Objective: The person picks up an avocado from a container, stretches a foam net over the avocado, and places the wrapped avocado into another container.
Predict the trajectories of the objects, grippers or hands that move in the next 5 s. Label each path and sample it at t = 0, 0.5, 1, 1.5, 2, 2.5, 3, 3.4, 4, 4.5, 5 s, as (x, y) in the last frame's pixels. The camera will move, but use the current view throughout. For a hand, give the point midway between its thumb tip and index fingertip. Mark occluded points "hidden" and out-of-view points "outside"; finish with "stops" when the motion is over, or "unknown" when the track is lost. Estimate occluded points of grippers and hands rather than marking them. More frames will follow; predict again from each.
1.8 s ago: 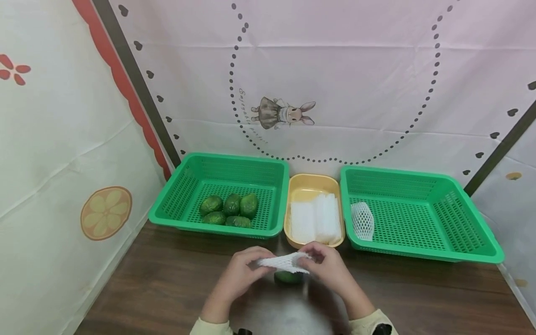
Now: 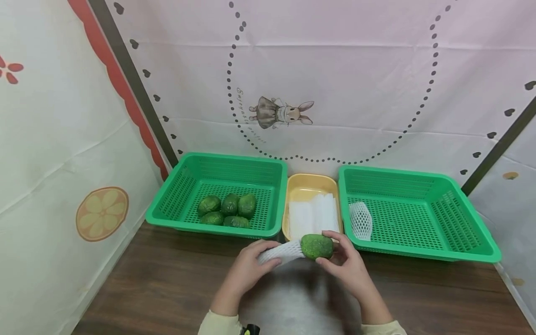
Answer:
green avocado: (317, 247) (318, 253) (312, 255) (308, 259) (302, 265) (300, 264) (302, 265) (304, 266) (292, 253) (306, 250) (330, 242)
white foam net: (281, 253) (294, 255) (295, 256) (296, 259) (298, 265) (299, 264) (303, 265) (305, 266) (295, 252) (307, 250) (331, 242)
left hand: (271, 252) (283, 252) (287, 253) (290, 256) (298, 263) (282, 261) (287, 263) (290, 264) (283, 250) (288, 246) (281, 243)
right hand: (308, 245) (308, 250) (307, 252) (308, 253) (299, 261) (308, 259) (305, 261) (305, 260) (322, 247) (301, 248) (327, 234)

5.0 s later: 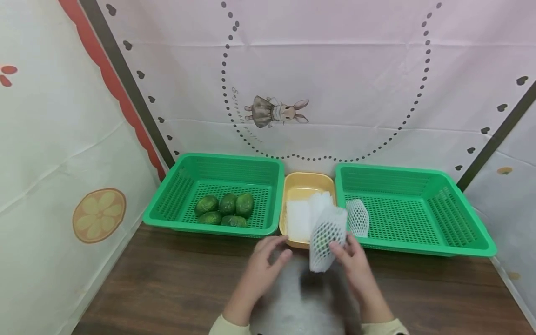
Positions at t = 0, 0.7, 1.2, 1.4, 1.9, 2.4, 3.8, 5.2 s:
green avocado: (327, 239) (383, 196) (365, 185) (364, 187) (359, 192) (360, 192) stops
white foam net: (327, 239) (383, 196) (361, 184) (360, 187) (355, 193) (358, 192) (365, 193) (365, 193)
left hand: (278, 241) (251, 229) (251, 229) (251, 230) (251, 231) (251, 231) (228, 210) (230, 220)
right hand: (324, 232) (378, 188) (355, 184) (355, 186) (350, 188) (350, 186) (356, 250) (358, 253)

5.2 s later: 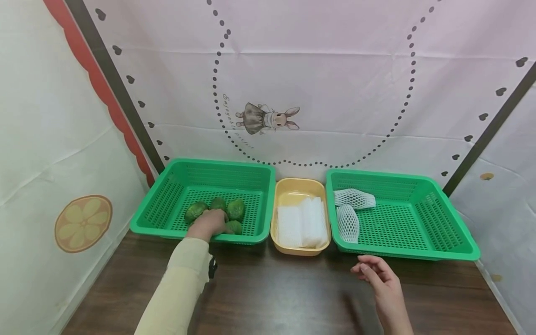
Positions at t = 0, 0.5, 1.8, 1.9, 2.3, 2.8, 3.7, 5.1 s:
green avocado: (232, 227) (233, 223) (249, 229) (253, 235) (274, 259) (281, 272) (282, 275) (282, 277)
left hand: (221, 226) (222, 219) (239, 228) (243, 233) (266, 258) (273, 270) stops
right hand: (349, 258) (350, 256) (351, 258) (351, 258) (343, 255) (326, 255) (323, 261) (285, 223)

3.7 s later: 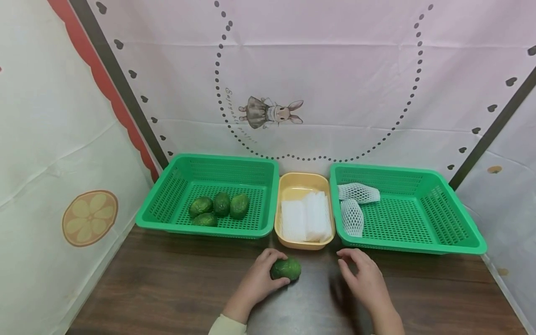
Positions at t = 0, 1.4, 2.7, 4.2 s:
white foam net: (293, 221) (293, 221) (295, 208) (294, 257)
left hand: (278, 267) (276, 268) (259, 268) (278, 256)
right hand: (327, 256) (289, 218) (282, 199) (294, 243)

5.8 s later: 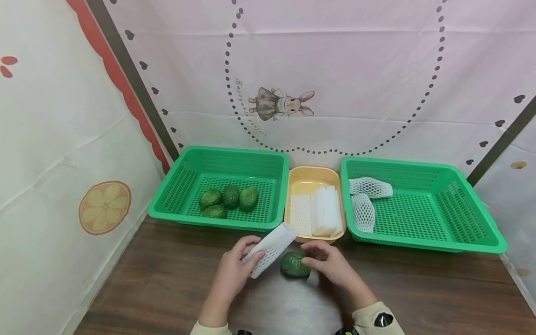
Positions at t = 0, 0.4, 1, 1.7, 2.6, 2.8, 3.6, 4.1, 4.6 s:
green avocado: (296, 265) (296, 264) (316, 247) (322, 246) (314, 254) (312, 256) (306, 263) (298, 265) (299, 265)
white foam net: (271, 249) (273, 247) (277, 247) (284, 255) (292, 259) (292, 260) (293, 265) stops
left hand: (252, 246) (254, 247) (257, 247) (266, 248) (280, 254) (283, 254) (290, 260) (285, 263) (278, 263)
right hand: (291, 252) (284, 260) (306, 245) (314, 244) (304, 249) (304, 251) (301, 258) (298, 260) (306, 261)

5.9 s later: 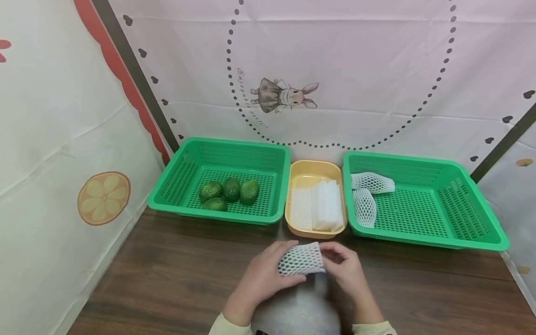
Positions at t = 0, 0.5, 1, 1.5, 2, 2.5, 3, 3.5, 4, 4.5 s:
green avocado: (295, 261) (288, 250) (301, 253) (345, 220) (390, 190) (396, 190) (392, 195) (390, 201) (391, 207) (384, 209)
white foam net: (300, 260) (289, 249) (301, 253) (345, 220) (390, 189) (396, 189) (392, 194) (390, 200) (391, 205) (384, 207)
left hand: (290, 256) (276, 234) (282, 237) (256, 222) stops
right hand: (306, 249) (288, 248) (294, 247) (339, 216) (385, 187) (391, 186) (386, 191) (383, 198) (383, 207) (379, 208)

